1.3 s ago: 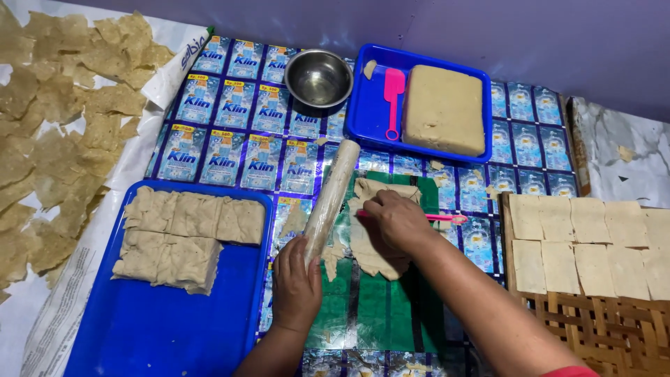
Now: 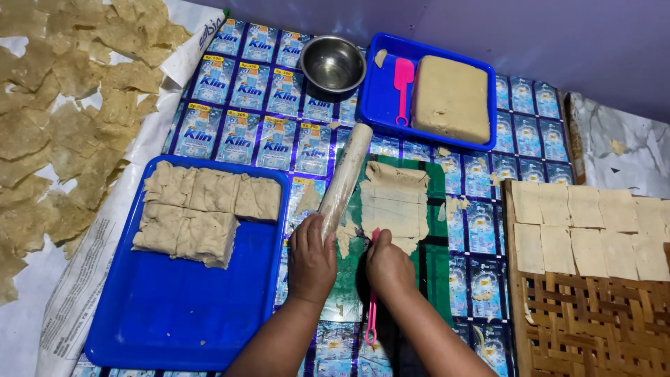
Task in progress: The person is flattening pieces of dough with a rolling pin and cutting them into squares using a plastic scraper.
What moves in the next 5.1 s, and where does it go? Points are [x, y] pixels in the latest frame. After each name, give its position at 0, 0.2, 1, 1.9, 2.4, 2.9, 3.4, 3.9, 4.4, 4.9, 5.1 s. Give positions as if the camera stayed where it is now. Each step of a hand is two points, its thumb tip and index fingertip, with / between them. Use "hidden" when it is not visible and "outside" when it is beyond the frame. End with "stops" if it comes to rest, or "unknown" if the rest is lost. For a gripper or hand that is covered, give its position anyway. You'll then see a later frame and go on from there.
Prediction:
pink plastic scraper: [374, 281] [374, 272] [432, 211] [463, 239] [429, 232] [433, 283] [395, 263] [361, 248] [450, 278] [458, 218] [436, 202]
ragged dough offcut: [404, 245] [404, 245] [404, 245] [404, 245] [404, 245] [404, 245] [380, 246] [345, 245] [353, 255] stops
right hand: [376, 246]/[381, 245] [377, 235]/[382, 236] [431, 210]/[433, 207] [433, 230]/[425, 231] [386, 235]/[391, 227] [431, 255]/[433, 261] [395, 260]/[398, 262] [360, 264]/[364, 246] [447, 284]/[440, 259] [452, 217]/[443, 204] [438, 197]/[434, 204]

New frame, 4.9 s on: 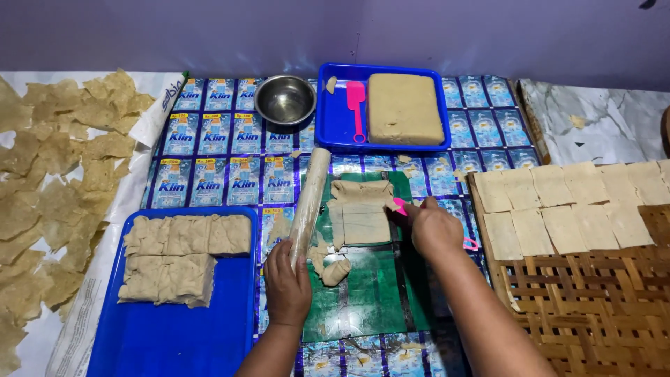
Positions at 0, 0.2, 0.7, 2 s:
pink plastic scraper: [422, 218] [399, 206] [422, 232] [397, 245]
flat dough rectangle: [366, 229] [366, 229] [366, 229] [355, 221]
left hand: [302, 260]/[290, 242] [302, 261]/[291, 241] [300, 263]/[306, 246] [352, 217]/[354, 216]
right hand: [415, 218]/[406, 207] [400, 201]/[398, 209] [421, 231]/[421, 238] [398, 262]/[407, 251]

